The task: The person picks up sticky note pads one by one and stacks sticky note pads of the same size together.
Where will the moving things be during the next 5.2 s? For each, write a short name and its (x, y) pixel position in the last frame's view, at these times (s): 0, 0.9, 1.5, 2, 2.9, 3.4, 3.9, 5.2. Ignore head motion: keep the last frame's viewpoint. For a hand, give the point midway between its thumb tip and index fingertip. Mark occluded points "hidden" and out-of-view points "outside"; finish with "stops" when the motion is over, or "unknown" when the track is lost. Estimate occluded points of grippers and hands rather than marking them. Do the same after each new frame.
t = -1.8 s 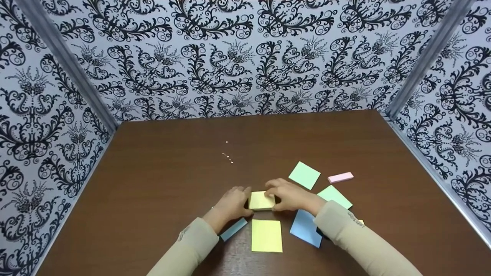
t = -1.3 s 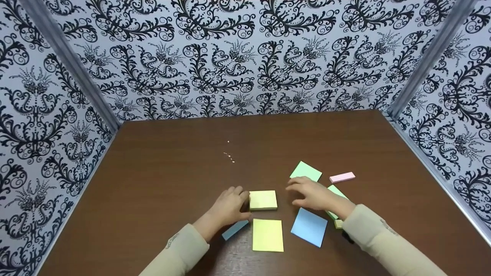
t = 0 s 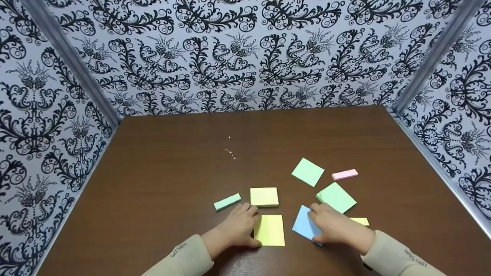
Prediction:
blue square sticky note pad: (310, 225) (308, 225) (309, 224) (309, 223) (308, 224) (306, 226) (305, 226) (278, 225)
right hand: (313, 228) (309, 230) (315, 229) (316, 226) (312, 226) (309, 227) (308, 229) (284, 231)

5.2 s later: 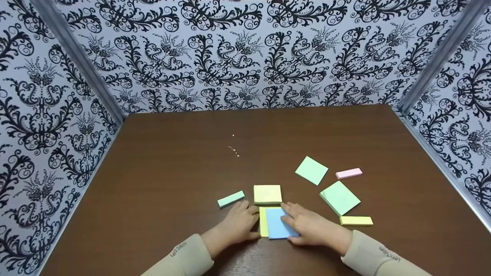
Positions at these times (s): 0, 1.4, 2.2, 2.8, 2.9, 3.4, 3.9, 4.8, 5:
left hand: (259, 229) (260, 228) (259, 229) (258, 229) (258, 228) (262, 198) (264, 196) (262, 195) (256, 206)

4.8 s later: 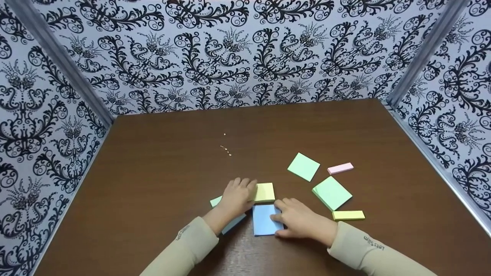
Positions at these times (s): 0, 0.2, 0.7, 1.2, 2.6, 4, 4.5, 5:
left hand: (255, 194) (249, 205) (257, 232) stops
right hand: (274, 228) (275, 228) (275, 228) (275, 227) (346, 199) (337, 190) (334, 196) (330, 198)

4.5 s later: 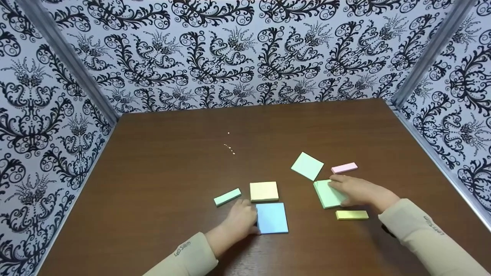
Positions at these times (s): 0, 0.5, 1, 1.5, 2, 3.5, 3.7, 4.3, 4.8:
thick green square sticky note pad: (331, 193) (327, 195) (327, 194) (316, 196) (288, 217) (273, 218) stops
right hand: (337, 196) (334, 198) (334, 197) (323, 200) (295, 220) (282, 223) stops

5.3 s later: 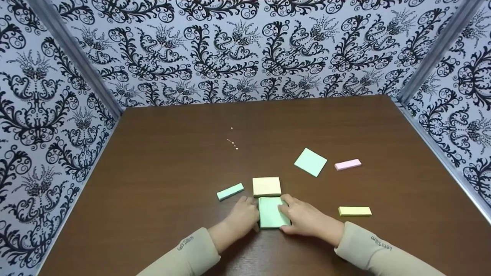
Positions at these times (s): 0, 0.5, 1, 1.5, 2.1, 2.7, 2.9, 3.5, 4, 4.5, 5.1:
thin green square sticky note pad: (311, 162) (311, 162) (311, 162) (311, 162) (311, 162) (311, 162) (311, 163) (310, 165) (306, 185) (304, 202) (305, 202)
right hand: (281, 220) (283, 222) (284, 222) (283, 221) (285, 219) (310, 170) (312, 165) (314, 175) (308, 193) (309, 209) (311, 206)

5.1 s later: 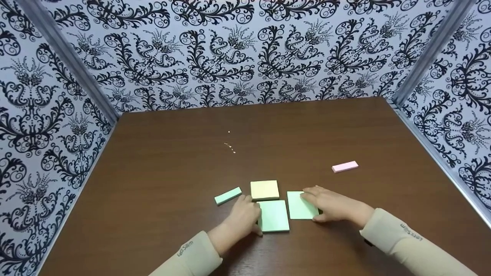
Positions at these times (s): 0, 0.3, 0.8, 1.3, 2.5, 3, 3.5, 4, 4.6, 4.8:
thin green square sticky note pad: (303, 205) (304, 206) (300, 203) (281, 213) (275, 215) stops
right hand: (309, 209) (312, 210) (308, 209) (289, 219) (283, 221) (282, 221) stops

